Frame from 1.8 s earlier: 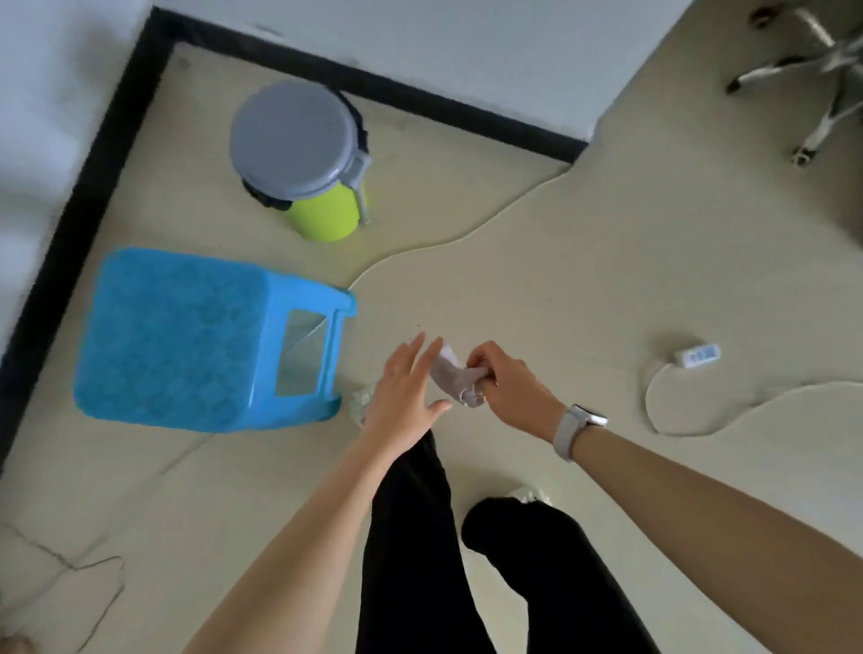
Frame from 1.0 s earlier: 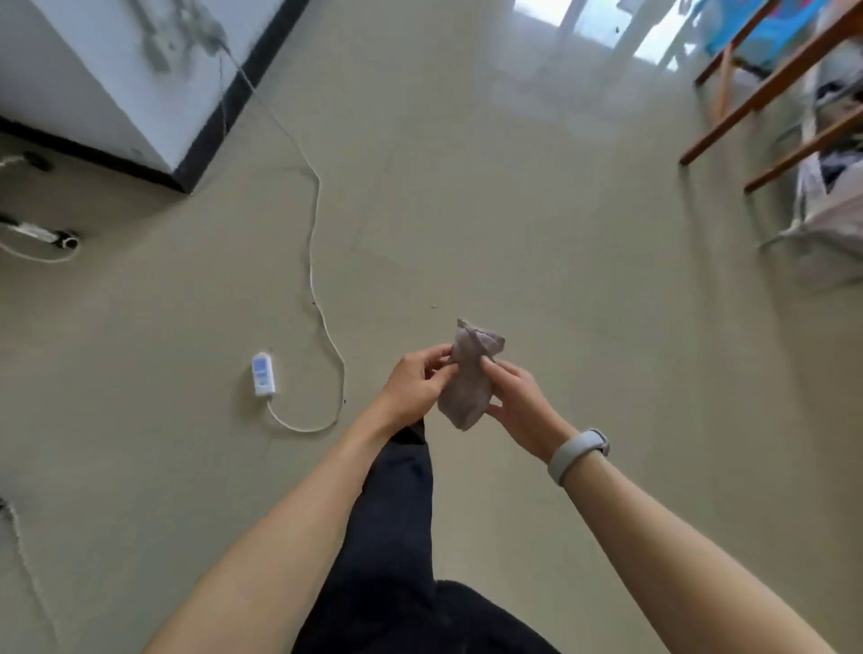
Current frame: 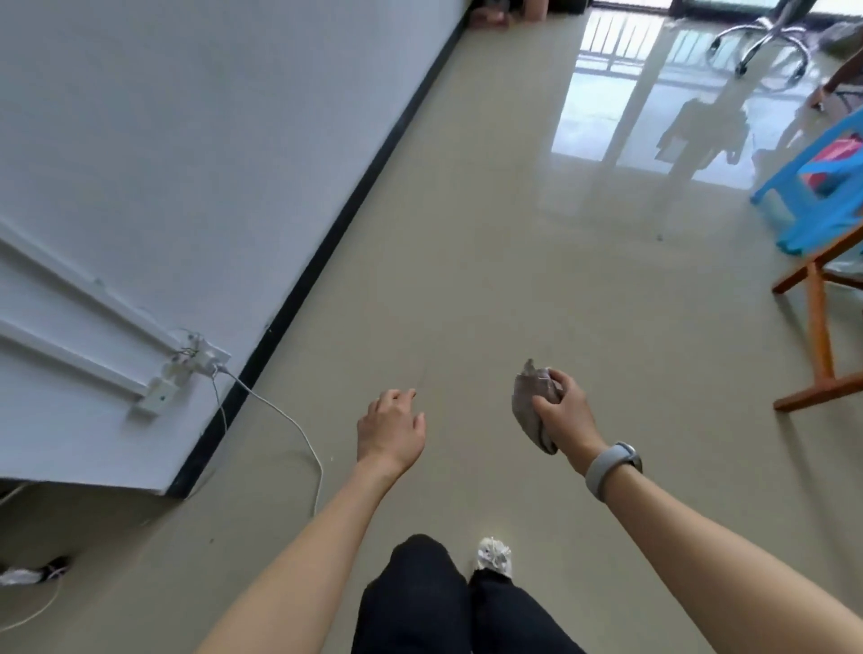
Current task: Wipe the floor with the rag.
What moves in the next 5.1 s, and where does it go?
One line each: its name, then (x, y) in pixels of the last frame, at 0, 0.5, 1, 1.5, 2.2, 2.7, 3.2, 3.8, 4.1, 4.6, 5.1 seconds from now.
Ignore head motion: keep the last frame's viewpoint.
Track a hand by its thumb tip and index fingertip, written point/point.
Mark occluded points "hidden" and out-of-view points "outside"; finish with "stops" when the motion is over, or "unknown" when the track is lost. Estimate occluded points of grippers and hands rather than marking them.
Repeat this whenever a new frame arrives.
small grey-lilac rag: (534, 403) (441, 183) (360, 178) (344, 310) (307, 324) (308, 331) (384, 331) (394, 324) (366, 247) (338, 259) (365, 298)
left hand: (417, 411)/(409, 387) (351, 221)/(343, 219) (325, 223)/(313, 225) (339, 342)/(325, 342) (337, 357)/(326, 361) (335, 359)/(324, 360) (335, 358)/(325, 362) (351, 329)/(338, 328) (349, 314)/(332, 317) (348, 308)/(334, 320) (349, 315)/(332, 319)
right hand: (537, 399)/(541, 370) (434, 170)/(439, 167) (363, 174)/(353, 173) (354, 306)/(343, 307) (316, 323)/(305, 322) (316, 326)/(307, 327) (387, 323)/(377, 332) (397, 317)/(388, 324) (365, 254)/(367, 243) (342, 261)/(335, 259) (376, 297)/(364, 297)

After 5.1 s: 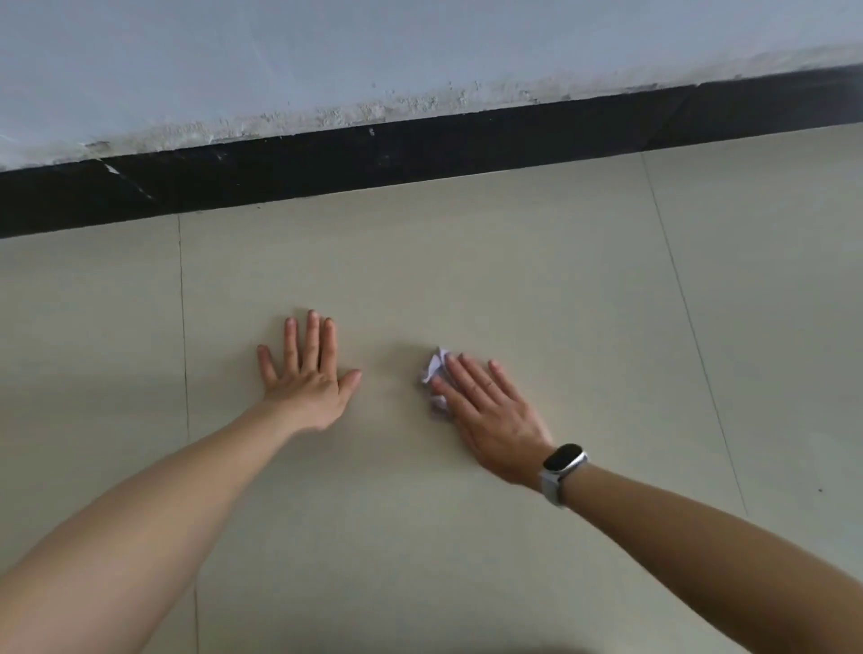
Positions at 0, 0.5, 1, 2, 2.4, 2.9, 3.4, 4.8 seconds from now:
small grey-lilac rag: (440, 378) (386, 579) (549, 489) outside (821, 342) (724, 279) (695, 225) outside
left hand: (356, 363)/(324, 317) (361, 412)/(342, 367) (475, 447)/(459, 397) (668, 446)/(671, 400) (666, 319)/(668, 268) (657, 257)/(638, 198) (654, 258)/(633, 202) (640, 245)/(640, 193)
right hand: (460, 412)/(441, 372) (436, 601)/(396, 570) (568, 535)/(548, 483) outside (824, 379)/(817, 332) (737, 317)/(721, 273) (723, 267)/(705, 208) (855, 214)/outside

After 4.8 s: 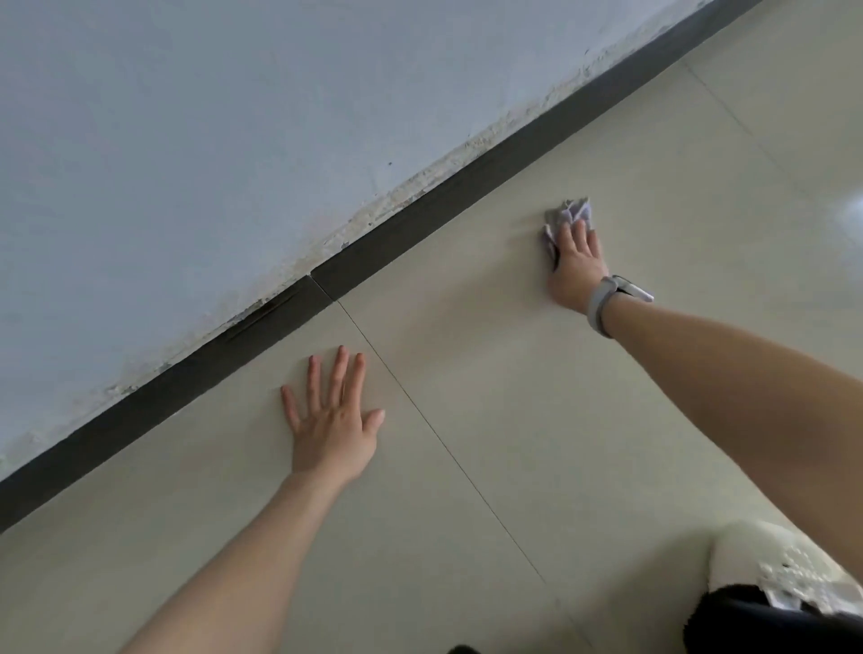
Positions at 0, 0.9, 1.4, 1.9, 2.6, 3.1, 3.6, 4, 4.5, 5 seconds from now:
small grey-lilac rag: (568, 222) (583, 305) (623, 359) (762, 317) (807, 430) (824, 290) outside outside (853, 181) outside
left hand: (377, 401)/(353, 347) (514, 314)/(485, 288) (528, 321)/(492, 295) (637, 366)/(623, 323) (769, 380)/(767, 323) (755, 361)/(737, 326) outside (848, 162)/outside (757, 94)/(750, 98) (778, 127)/(799, 91)
right hand: (561, 265)/(563, 212) (604, 341)/(566, 317) (643, 400)/(606, 375) (750, 356)/(727, 319) (823, 476)/(790, 439) (816, 321)/(794, 292) outside outside (822, 179)/(843, 179) outside

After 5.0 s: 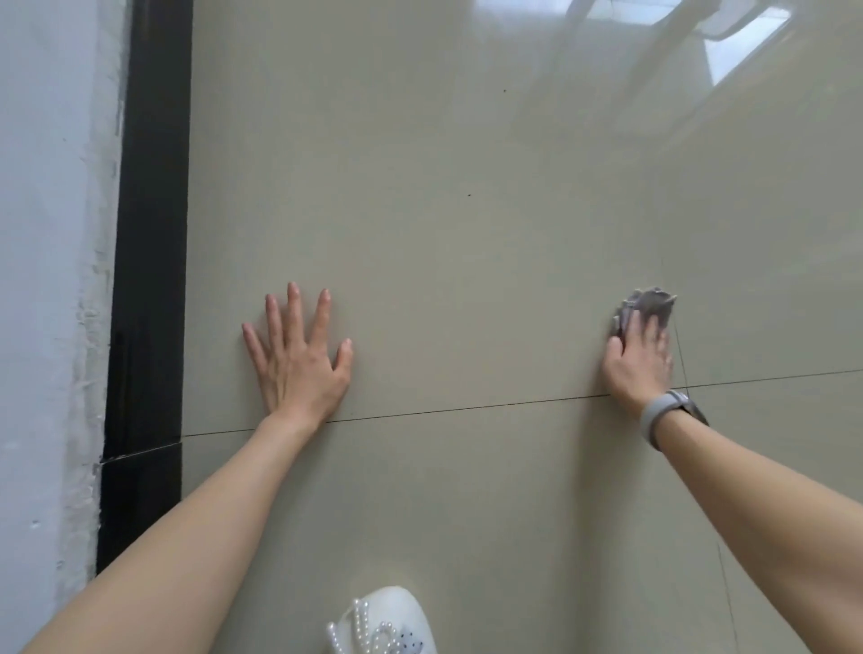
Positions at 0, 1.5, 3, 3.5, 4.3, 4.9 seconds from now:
small grey-lilac rag: (645, 313) (578, 163) (552, 17) outside outside outside
left hand: (343, 339)/(318, 288) (320, 264)/(289, 223) (318, 17)/outside outside outside outside
right hand: (616, 333)/(637, 306) (543, 183)/(577, 164) (524, 40)/(554, 22) (531, 1)/outside (472, 20)/(483, 0) outside

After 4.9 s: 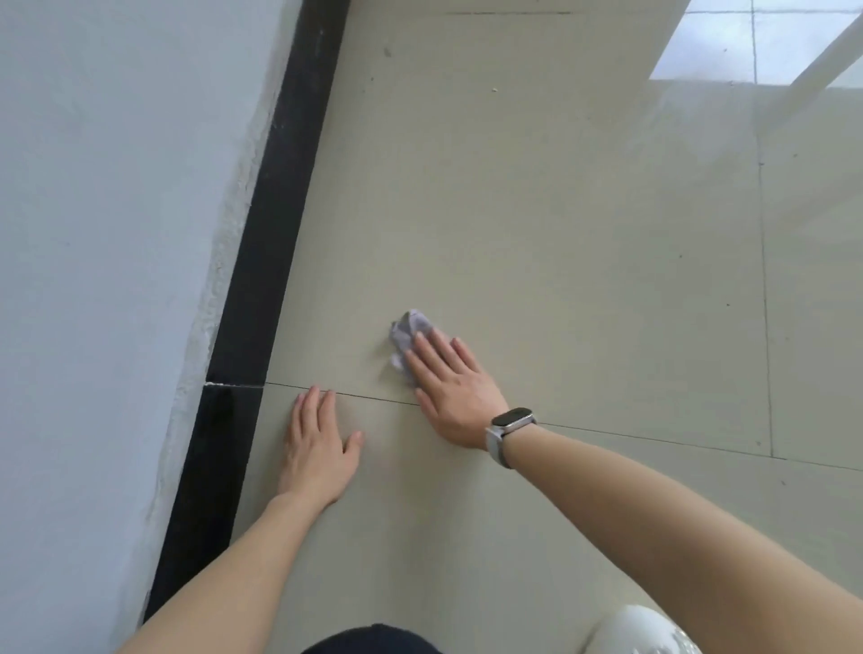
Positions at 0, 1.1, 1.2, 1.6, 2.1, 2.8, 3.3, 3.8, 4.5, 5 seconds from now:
small grey-lilac rag: (413, 342) (531, 245) (664, 202) (474, 216) (426, 174) (406, 305) (413, 323) (447, 356) (572, 246) (664, 279)
left hand: (355, 425)/(324, 385) (436, 209)/(418, 168) (423, 192)/(399, 155) (413, 195)/(395, 169) (398, 187)/(383, 167) (368, 179)/(372, 170) (376, 224)/(372, 208) (425, 265)/(424, 236) (507, 329)/(502, 273) (503, 329)/(499, 275)
right hand: (425, 381)/(418, 338) (542, 278)/(537, 252) (648, 226)/(669, 202) (496, 234)/(480, 215) (450, 198)/(430, 176) (448, 303)/(409, 300) (462, 332)/(420, 327) (492, 391)/(448, 370) (570, 289)/(563, 236) (645, 329)/(653, 278)

